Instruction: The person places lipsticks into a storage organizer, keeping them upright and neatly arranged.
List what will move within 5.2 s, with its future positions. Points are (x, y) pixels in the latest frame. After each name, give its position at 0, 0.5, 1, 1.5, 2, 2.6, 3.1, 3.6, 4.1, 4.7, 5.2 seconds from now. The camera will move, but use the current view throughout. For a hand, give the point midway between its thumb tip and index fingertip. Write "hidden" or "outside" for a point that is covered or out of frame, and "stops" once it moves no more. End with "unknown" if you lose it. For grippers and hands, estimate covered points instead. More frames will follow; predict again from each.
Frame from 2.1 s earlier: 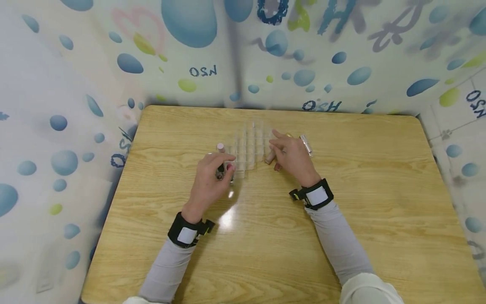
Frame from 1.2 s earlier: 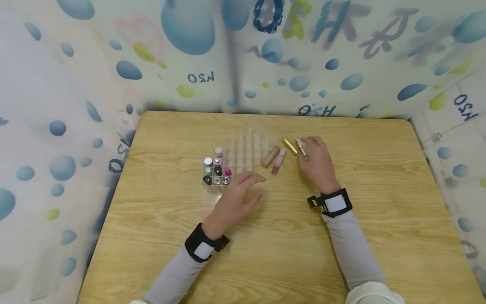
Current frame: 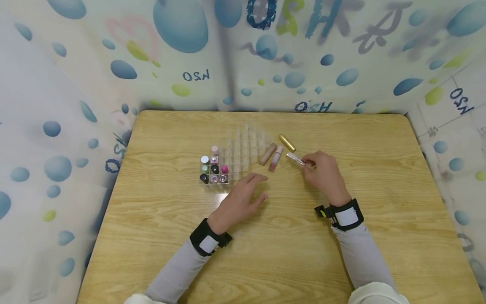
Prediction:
silver lipstick: (296, 159) (280, 174) (270, 189) (268, 189) (265, 187) (266, 187) (267, 185) (264, 183) (257, 185) stops
right hand: (299, 164) (283, 177) (271, 190) (268, 191) (268, 187) (268, 188) (267, 189) (265, 187) (263, 174) (261, 150) (260, 145)

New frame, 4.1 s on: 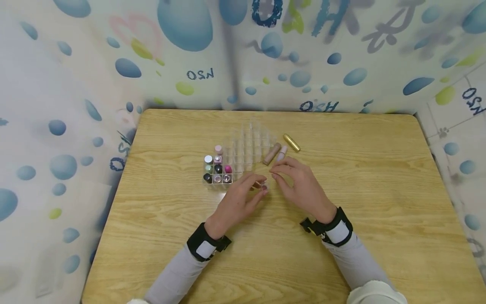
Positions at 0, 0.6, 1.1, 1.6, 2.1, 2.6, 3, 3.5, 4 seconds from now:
silver lipstick: (261, 186) (260, 188) (259, 188) (253, 179) (239, 164) (230, 156) stops
left hand: (263, 188) (261, 191) (259, 190) (253, 181) (236, 165) (227, 154) (223, 153) stops
right hand: (267, 174) (265, 150) (264, 145) stops

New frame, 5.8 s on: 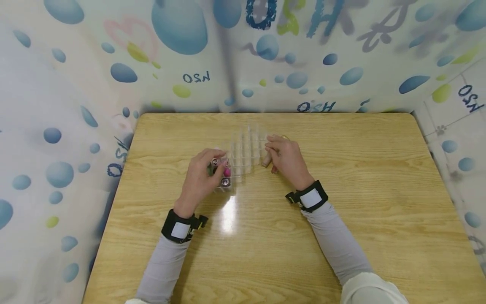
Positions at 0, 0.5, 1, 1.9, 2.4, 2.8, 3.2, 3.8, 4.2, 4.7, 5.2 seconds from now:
gold lipstick: hidden hidden (290, 145) (290, 151) (282, 168) (273, 178) (272, 180) (270, 179) (266, 180) (257, 181) (254, 180)
left hand: (222, 160) (238, 168) (256, 183) (268, 190) (266, 184) (263, 179) (262, 179) (263, 180) (262, 180) (255, 181) (251, 181)
right hand: (262, 147) (272, 146) (288, 148) (291, 156) (283, 173) (277, 182) (275, 185) (269, 188) (266, 186) (265, 160) (261, 147)

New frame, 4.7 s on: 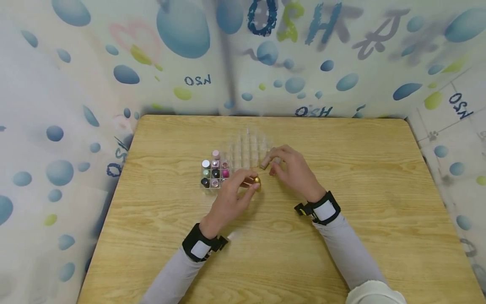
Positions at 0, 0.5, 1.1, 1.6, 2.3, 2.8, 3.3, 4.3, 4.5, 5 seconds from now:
gold lipstick: (256, 182) (253, 181) (237, 167) (230, 155) (225, 149) (224, 151) (225, 153) stops
left hand: (254, 182) (250, 181) (233, 166) (224, 152) (221, 146) (221, 149) (222, 153) (221, 152) (223, 152) (235, 158)
right hand: (264, 162) (260, 149) (259, 150) (260, 150) (260, 149) (259, 149) (259, 149) (259, 149) (259, 149) (265, 147)

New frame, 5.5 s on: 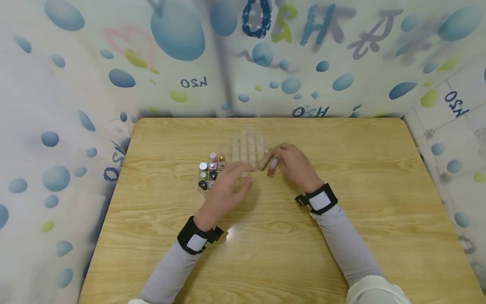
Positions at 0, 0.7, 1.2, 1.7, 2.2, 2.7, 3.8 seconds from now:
pink lip gloss tube with pale cap: (273, 165) (276, 171) (275, 178) (272, 185) (273, 185) (273, 185) (262, 181)
left hand: (251, 175) (259, 182) (265, 185) (266, 186) (265, 189) (266, 190) (262, 183)
right hand: (269, 159) (277, 169) (278, 178) (274, 186) (271, 181) (267, 182) (258, 179)

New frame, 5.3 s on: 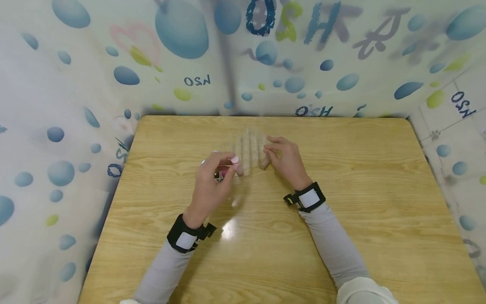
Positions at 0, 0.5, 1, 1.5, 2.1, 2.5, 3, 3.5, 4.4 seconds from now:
pink lip gloss tube with pale cap: (238, 165) (232, 153) (224, 144) (223, 139) (225, 143) stops
left hand: (232, 162) (227, 149) (218, 138) (217, 136) (220, 140) (222, 145) (221, 145) (225, 150) (253, 178)
right hand: (260, 148) (261, 148) (261, 148) (261, 148) (261, 148) (261, 148) (261, 148) (263, 149) (270, 148)

